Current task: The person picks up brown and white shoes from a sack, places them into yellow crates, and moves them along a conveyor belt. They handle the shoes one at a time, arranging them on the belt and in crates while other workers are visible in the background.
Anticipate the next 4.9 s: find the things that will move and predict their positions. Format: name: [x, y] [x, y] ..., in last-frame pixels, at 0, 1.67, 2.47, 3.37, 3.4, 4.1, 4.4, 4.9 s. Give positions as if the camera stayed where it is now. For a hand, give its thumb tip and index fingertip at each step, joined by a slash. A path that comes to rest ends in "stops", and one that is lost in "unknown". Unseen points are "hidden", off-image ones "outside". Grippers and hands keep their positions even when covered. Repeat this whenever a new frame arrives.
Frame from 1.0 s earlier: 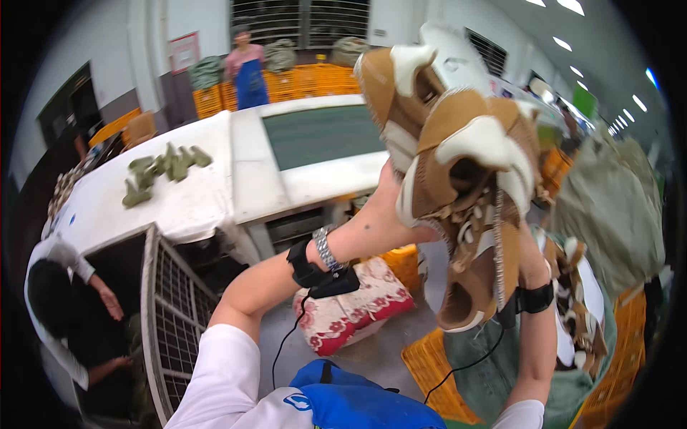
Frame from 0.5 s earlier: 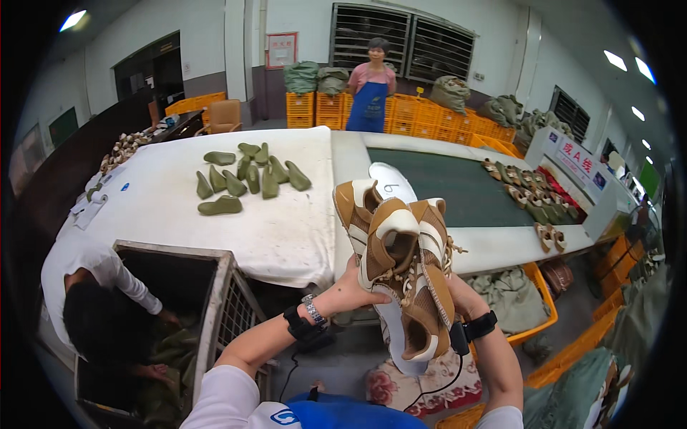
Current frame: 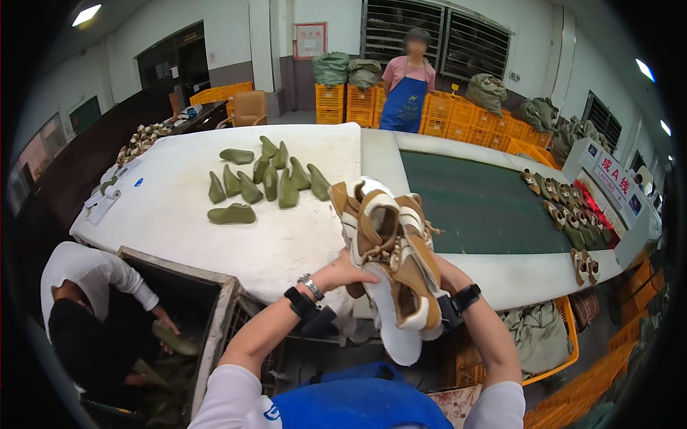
brown and white sneaker: [416, 284] [482, 274] [475, 253] stops
brown and white sneaker: hidden [424, 227] [459, 201] [421, 148] stops
brown and white sneaker: hidden [451, 227] [451, 227] [438, 245] [438, 245] [493, 266] stops
brown and white sneaker: hidden [436, 244] [436, 244] [436, 244] [436, 244] [424, 218] [435, 217] [448, 247]
brown and white sneaker: hidden [407, 208] [407, 208] [407, 208] [407, 208] [407, 208] [407, 208] [386, 239]
left hand: [377, 281]/[380, 250] [406, 276]/[414, 258] [423, 222]/[417, 207] [400, 239]/[397, 226] [399, 243]/[397, 229] [395, 248]/[396, 256] [403, 237]/[408, 243] [368, 265]/[361, 253]
right hand: [416, 247]/[402, 253] [488, 280]/[490, 269] [457, 253]/[459, 243] [452, 265]/[443, 266] [454, 267]/[445, 268] [439, 258]/[443, 247] [430, 258]/[431, 245] [438, 264]/[438, 247]

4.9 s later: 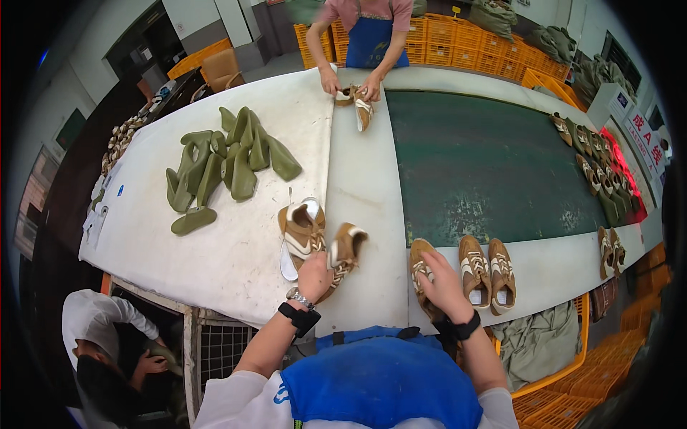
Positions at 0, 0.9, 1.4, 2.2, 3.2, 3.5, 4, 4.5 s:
brown and white sneaker: [474, 272] [474, 272] [474, 272] [474, 272] [474, 272] [474, 272] [512, 262] [523, 266]
brown and white sneaker: [501, 276] [501, 276] [501, 276] [501, 276] [501, 276] [501, 276] [501, 276] [549, 256]
brown and white sneaker: [427, 279] [439, 278] [439, 278] [439, 278] [439, 278] [439, 278] [501, 280] [508, 285]
brown and white sneaker: [342, 257] [396, 261] [402, 290] stops
brown and white sneaker: [301, 236] [310, 249] [330, 220] [374, 278] [374, 278] [375, 276] [462, 276] [451, 293]
brown and white sneaker: hidden hidden hidden [319, 235] [371, 148] [375, 125] stops
left hand: [335, 272]/[325, 257] [303, 227]/[280, 213] [298, 233]/[306, 221] [277, 245]/[291, 245] [363, 288]/[351, 265] [373, 296]/[356, 271] [453, 292]/[437, 265] [438, 299]/[420, 274]
right hand: [422, 278]/[424, 253] [401, 291]/[411, 287] [371, 245]/[371, 226] [393, 248]/[402, 211] [373, 182]/[401, 146] [424, 249]/[430, 225] [505, 292]/[522, 278] [546, 284]/[545, 279]

